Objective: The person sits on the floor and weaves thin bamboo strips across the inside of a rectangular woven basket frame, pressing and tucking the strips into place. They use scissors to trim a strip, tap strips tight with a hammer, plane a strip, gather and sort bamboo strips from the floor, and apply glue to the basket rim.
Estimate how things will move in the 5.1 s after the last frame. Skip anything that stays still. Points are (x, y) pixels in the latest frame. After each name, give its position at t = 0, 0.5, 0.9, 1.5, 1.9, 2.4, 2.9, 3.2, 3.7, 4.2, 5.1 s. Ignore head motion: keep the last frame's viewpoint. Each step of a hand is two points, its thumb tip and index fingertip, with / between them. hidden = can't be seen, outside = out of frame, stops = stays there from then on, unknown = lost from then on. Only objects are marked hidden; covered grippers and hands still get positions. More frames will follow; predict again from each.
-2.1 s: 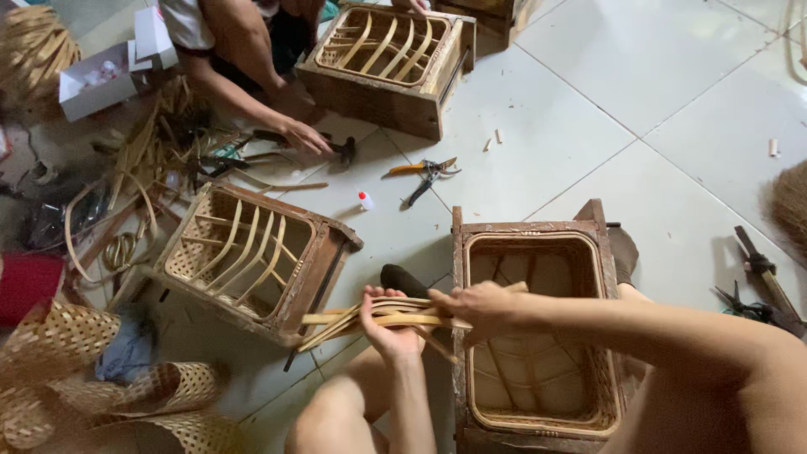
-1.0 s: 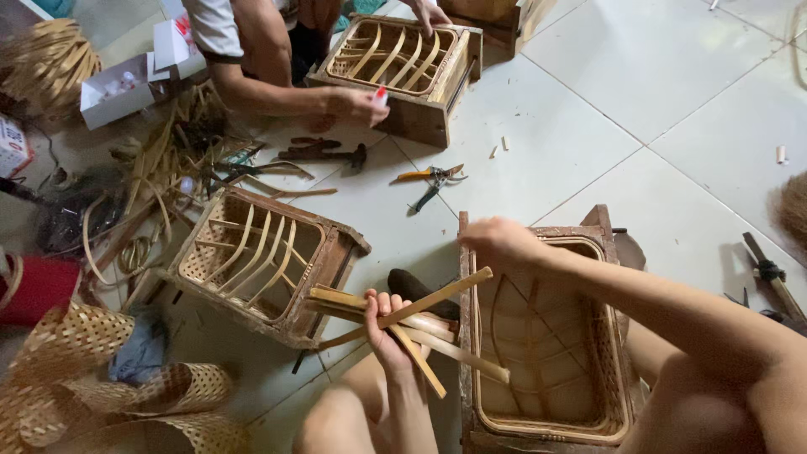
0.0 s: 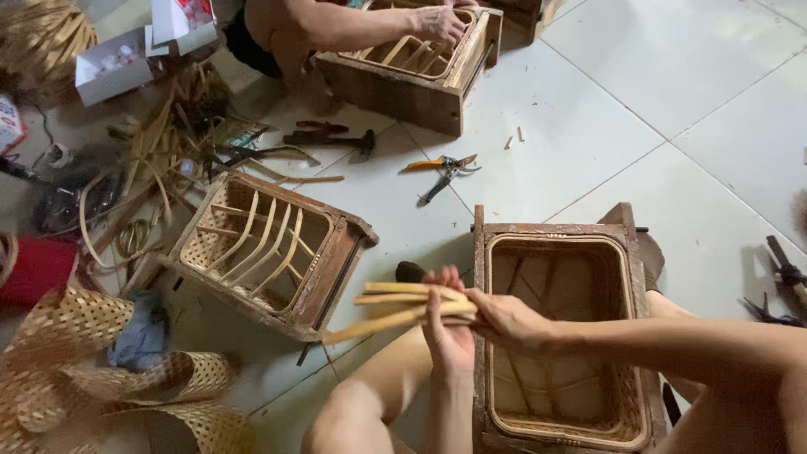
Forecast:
bundle of short bamboo strips: (410, 306) (432, 194) (309, 169) stops
long curved bamboo strip: hidden hidden hidden (516, 300) (513, 312) (548, 321) (637, 246) (676, 265) (727, 294) stops
bunch of curved bamboo ribs: (555, 372) (555, 372) (555, 372) (555, 372) (555, 372) (555, 372) (555, 372) (555, 372) (543, 370) (553, 354) (547, 355)
left hand: (432, 296)/(428, 275) (517, 318)/(485, 281) (518, 317)/(489, 281) (508, 314)/(481, 277) (504, 322)/(479, 285) (511, 315)/(483, 281) (500, 304)/(465, 273) (499, 303)/(466, 271) (497, 305)/(464, 273) (496, 308)/(464, 277) (500, 301)/(466, 278)
right hand: (471, 323)/(468, 305) (421, 205)/(426, 193) (505, 239)/(498, 214) (534, 307)/(532, 303) (492, 320)/(505, 323) (525, 317)/(528, 334) (630, 232)/(626, 238) (674, 267)/(684, 268) (517, 399)/(515, 385) (508, 376)/(505, 362) (513, 372)/(507, 355)

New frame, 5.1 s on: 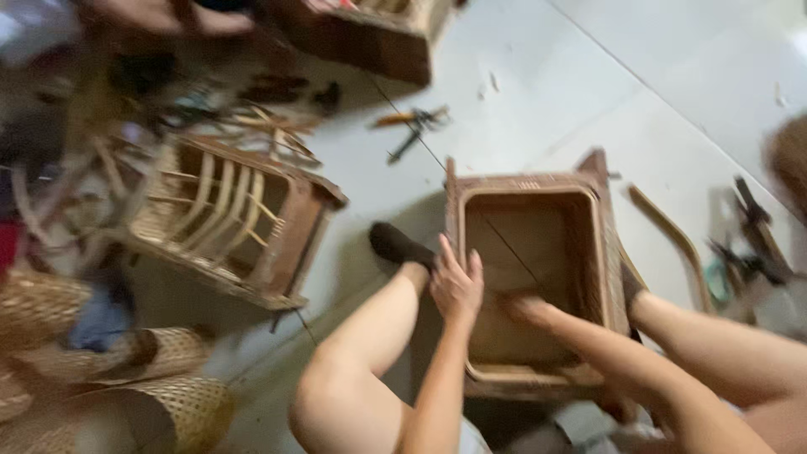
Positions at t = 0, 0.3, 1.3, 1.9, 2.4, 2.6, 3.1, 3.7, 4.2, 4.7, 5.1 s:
bunch of curved bamboo ribs: (520, 305) (531, 286) (514, 258) (519, 284) (667, 230) (664, 255) stops
wooden mold with woven basket: (532, 285) (531, 289) (524, 282) (526, 278) (516, 262) (518, 261) (518, 261) (516, 287) (524, 286) stops
left hand: (473, 255)/(438, 235) (455, 254)/(440, 243) (454, 245)/(433, 238) (457, 242)/(434, 235) (452, 256)/(445, 247) (439, 252)/(430, 246) (442, 256)/(435, 254) (530, 301)/(507, 269) (506, 296)/(467, 282) (508, 308)/(465, 282) (508, 318)/(475, 300)
right hand: (488, 324)/(481, 308) (485, 318)/(478, 302) (487, 290)/(477, 276) (515, 289)/(510, 281) (633, 224)/(639, 195) (569, 254)/(545, 234) (534, 298)/(522, 281) (556, 218)/(555, 205) (560, 206)/(557, 195) (562, 209)/(561, 201) (563, 223)/(558, 215)

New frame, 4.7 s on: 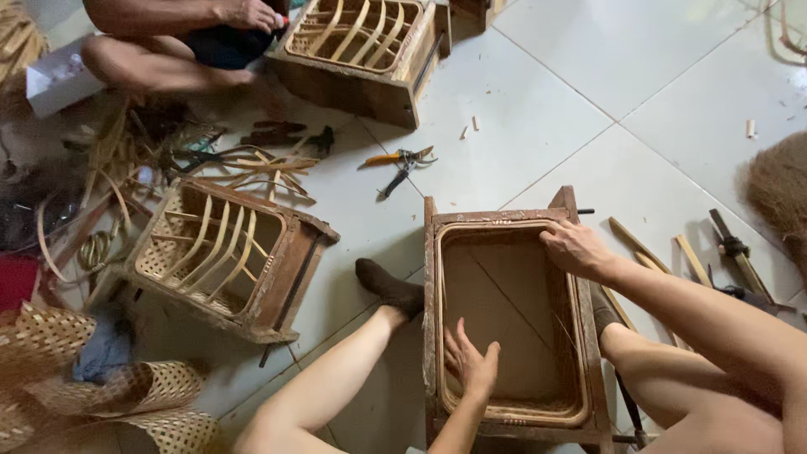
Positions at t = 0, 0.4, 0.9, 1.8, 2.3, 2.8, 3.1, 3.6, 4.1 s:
rectangular bamboo hoop: (509, 320) (509, 320) (514, 322) (505, 321) (508, 325) (593, 158) (713, 197) (731, 264) (731, 264)
wooden mold with woven basket: (511, 323) (512, 326) (509, 330) (501, 317) (506, 325) (501, 329) (501, 329) (501, 329) (489, 327)
left hand: (499, 343)/(457, 316) (501, 353)/(470, 334) (572, 330)/(568, 321) (545, 327)/(538, 326) (562, 328)/(553, 326) outside/(591, 428) outside outside (461, 445)/(462, 413)
right hand: (548, 243)/(548, 235) (550, 257)/(545, 249) (556, 237)/(555, 230) (543, 249)/(540, 224) (542, 244)/(539, 223) (707, 153)/(695, 164) (788, 284)/(749, 279) (659, 410)/(658, 394) (628, 397)/(638, 398)

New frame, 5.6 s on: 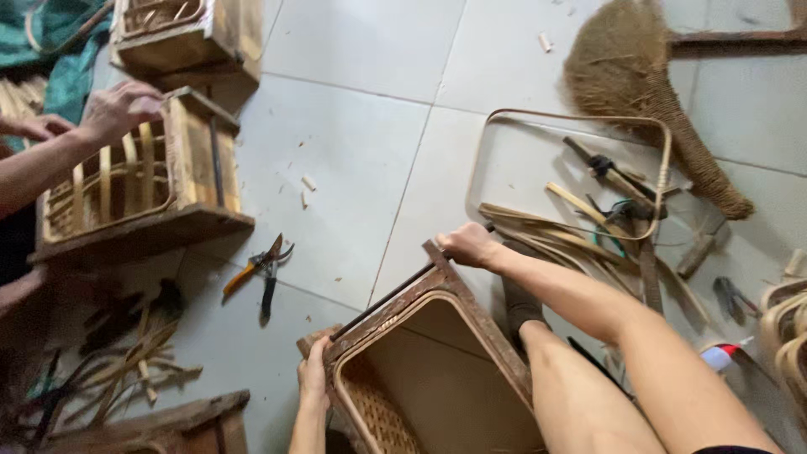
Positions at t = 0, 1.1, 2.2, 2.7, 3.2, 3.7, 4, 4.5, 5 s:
wooden mold with woven basket: (429, 378) (430, 334) (429, 373) (415, 374) (413, 378) (411, 380) (411, 380) (418, 383) (424, 386)
small metal socket wrench: hidden hidden (481, 223) (484, 234) (483, 233) (483, 233) (485, 237) (461, 250) hidden
left hand: (322, 339)/(332, 342) (334, 314)/(336, 316) (321, 335)/(302, 338) (307, 346)/(300, 346) (304, 348)/(298, 348) (305, 349)/(295, 349) (305, 350)/(300, 349) (307, 346)/(302, 343) (312, 344)/(306, 336)
right hand: (446, 247)/(450, 244) (461, 248)/(459, 242) (446, 238)/(438, 229) (437, 245)/(432, 237) (434, 245)/(432, 242) (433, 245)/(431, 243) (436, 244)/(433, 242) (461, 248)/(452, 242) (382, 289)/(353, 296)

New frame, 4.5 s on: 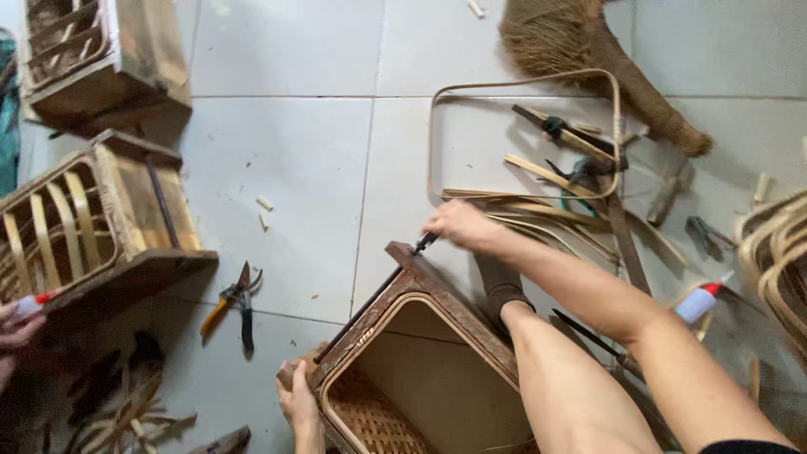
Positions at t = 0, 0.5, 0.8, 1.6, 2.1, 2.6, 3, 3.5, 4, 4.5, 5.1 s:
wooden mold with woven basket: (416, 376) (422, 377) (423, 375) (349, 309) (340, 284) (335, 315) (330, 322) (325, 321) (322, 323) stops
small metal socket wrench: (431, 236) hidden hidden (359, 201) (513, 256) (511, 303) (520, 293) (521, 294) (516, 307) (520, 297) (520, 292)
left hand: (299, 363)/(294, 361) (302, 360)/(296, 353) (302, 357)/(296, 358) (279, 360)/(243, 360) (390, 413)/(390, 423) outside/(394, 438) outside outside outside outside/(377, 450) outside/(379, 453)
right hand: (432, 234)/(421, 229) (356, 293)/(327, 306) (381, 285)/(364, 281) (375, 213)/(369, 193) (523, 245)/(509, 241) (511, 339)/(509, 321) (481, 312)/(475, 307) (485, 323)/(484, 317) (508, 344)/(486, 320) (480, 329)/(463, 315) (489, 328)/(473, 315)

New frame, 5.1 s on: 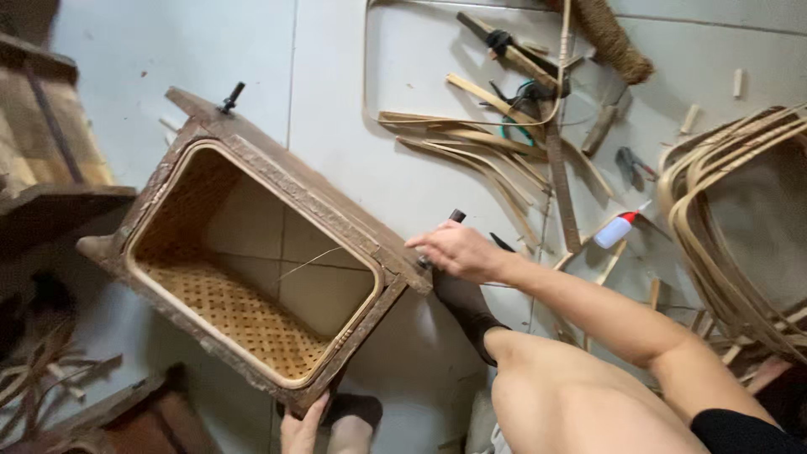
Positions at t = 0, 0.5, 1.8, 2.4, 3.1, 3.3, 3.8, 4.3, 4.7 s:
wooden mold with woven basket: (256, 262) (254, 261) (260, 259) (270, 245) (270, 228) (264, 233) (261, 233) (266, 216) (271, 209)
small metal socket wrench: (451, 223) (445, 191) stops
long flat metal file: (561, 187) (561, 187) (561, 187) (561, 187) (561, 187) (561, 187) (577, 178) (485, 242) (459, 273)
left hand: (323, 397)/(322, 378) (322, 395)/(330, 384) (328, 399)/(332, 382) (334, 378)/(330, 363) (337, 357)/(314, 333) (334, 355)/(314, 334) (332, 353)/(318, 331) (337, 340)/(311, 316) (339, 336)/(313, 310)
right hand: (426, 259)/(411, 248) (426, 245)/(412, 235) (429, 241)/(419, 233) (435, 282)/(409, 231) (427, 255)/(399, 214) (468, 211)/(453, 178) (549, 133)/(559, 127) (565, 292)/(567, 266) (565, 309)/(559, 283)

